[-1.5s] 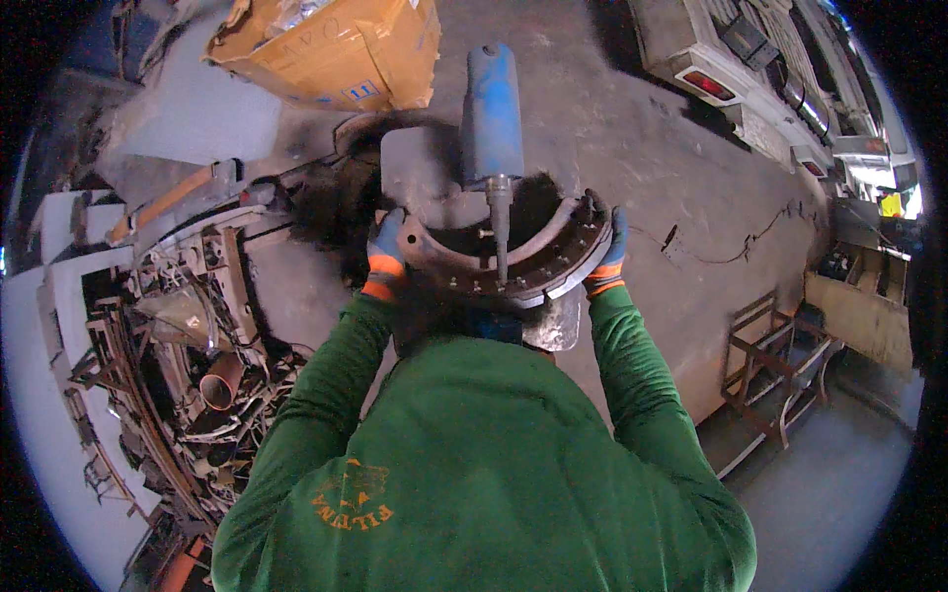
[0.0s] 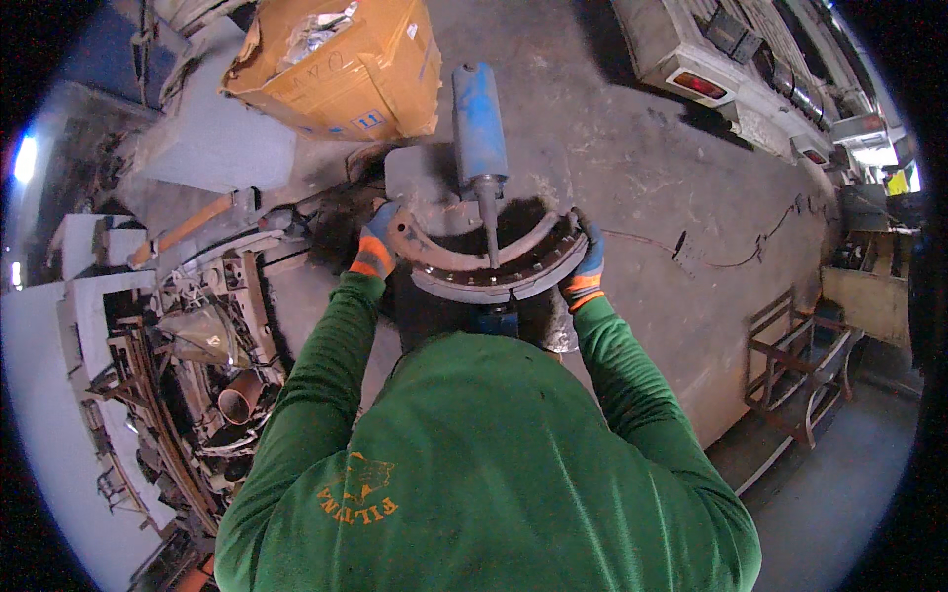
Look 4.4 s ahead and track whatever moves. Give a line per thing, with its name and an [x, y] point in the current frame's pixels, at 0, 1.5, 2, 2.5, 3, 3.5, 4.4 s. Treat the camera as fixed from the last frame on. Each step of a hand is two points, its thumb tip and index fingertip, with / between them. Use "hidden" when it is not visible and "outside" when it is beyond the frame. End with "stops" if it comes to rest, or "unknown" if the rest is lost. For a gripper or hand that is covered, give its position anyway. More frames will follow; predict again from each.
curved metal brake shoe: [492, 272] [485, 269] [478, 266] [474, 264] [477, 268] stops
left hand: [398, 224]/[407, 210] [393, 200]/[403, 193] [400, 175]/[409, 175] [400, 179]/[406, 174] [401, 189]/[405, 184] [401, 186]/[400, 173] [402, 186]/[407, 179]
right hand: [589, 225]/[574, 211] [598, 220]/[580, 207] [588, 245]/[574, 230] stops

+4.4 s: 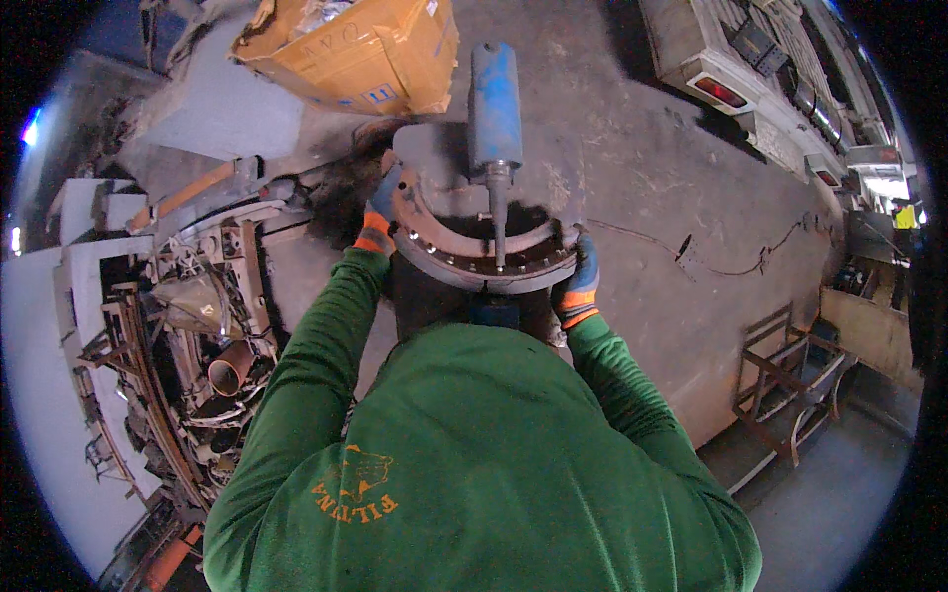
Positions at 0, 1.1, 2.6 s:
right hand: [585, 241]/[571, 227] [582, 231]/[563, 224] [556, 265]/[558, 245]

